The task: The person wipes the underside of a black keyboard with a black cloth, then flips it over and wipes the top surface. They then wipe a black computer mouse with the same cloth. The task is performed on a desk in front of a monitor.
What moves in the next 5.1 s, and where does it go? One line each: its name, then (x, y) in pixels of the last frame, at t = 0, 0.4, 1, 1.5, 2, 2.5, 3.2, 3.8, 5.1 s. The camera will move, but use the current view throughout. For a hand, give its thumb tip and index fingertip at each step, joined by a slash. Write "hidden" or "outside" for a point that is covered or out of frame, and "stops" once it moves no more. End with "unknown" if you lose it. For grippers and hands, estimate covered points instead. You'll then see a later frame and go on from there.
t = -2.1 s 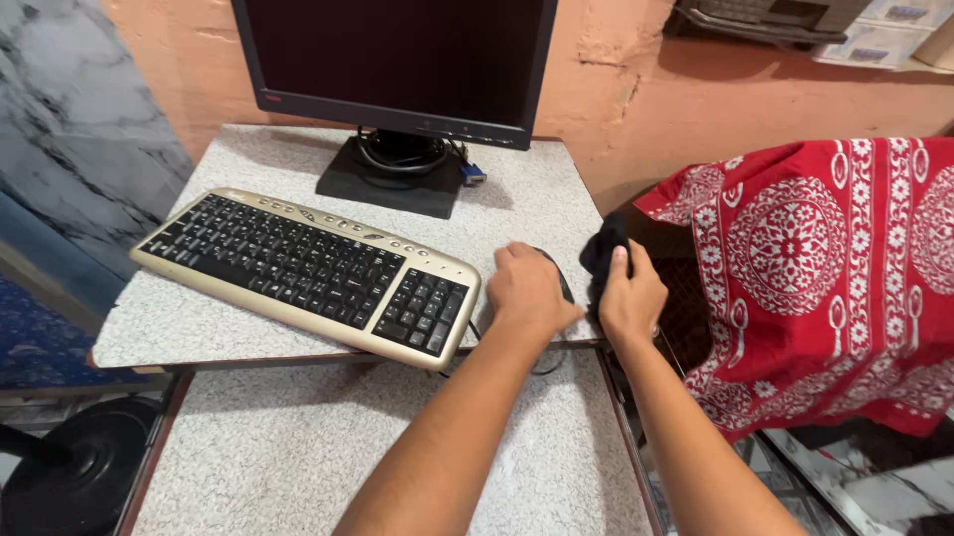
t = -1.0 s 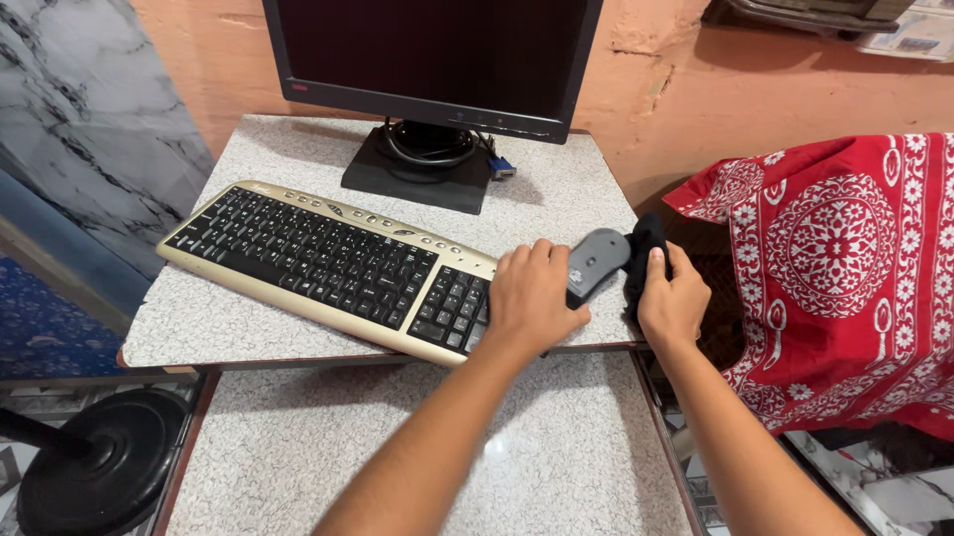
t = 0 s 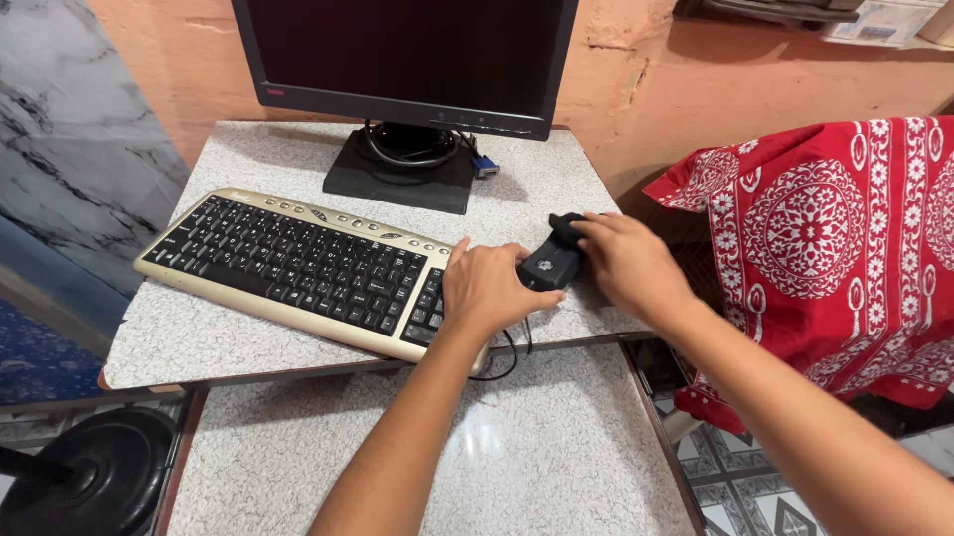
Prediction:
black cloth: (571, 232) (571, 232) (560, 223) (580, 227) (590, 241) (604, 246) (551, 230) (543, 228) (580, 270)
left hand: (559, 304)/(529, 268) (556, 301)/(530, 260) (553, 299)/(528, 257) (560, 298)/(529, 258) (560, 298)/(527, 252) (564, 274)/(525, 272) (551, 278)/(523, 277) (550, 269)/(526, 277) (552, 293)/(549, 244)
right hand: (581, 250)/(574, 226) (579, 242)/(576, 224) (562, 245)/(558, 222) (583, 234)/(578, 216) (598, 255)/(588, 225) (605, 253)/(596, 221) (574, 276)/(551, 244) (578, 243)/(548, 219) (586, 277)/(584, 253)

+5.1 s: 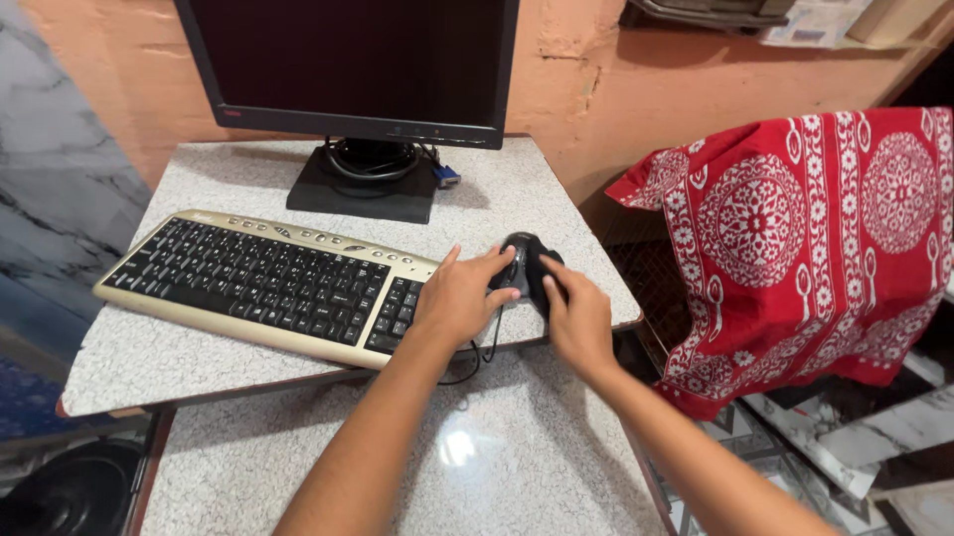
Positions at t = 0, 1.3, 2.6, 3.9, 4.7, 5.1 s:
black computer mouse: (517, 264) (519, 266) (524, 271) (507, 294) (495, 293) (536, 264)
black cloth: (543, 274) (554, 251) (576, 254) (520, 254) (496, 265) (495, 280)
left hand: (516, 297)/(511, 249) (506, 299)/(506, 253) (502, 262)/(510, 255) (513, 328)/(490, 291) stops
right hand: (548, 280)/(546, 257) (581, 267)/(562, 235) (594, 262)/(590, 244) (528, 284)/(520, 268) (502, 288)/(507, 275) (505, 315)/(505, 294)

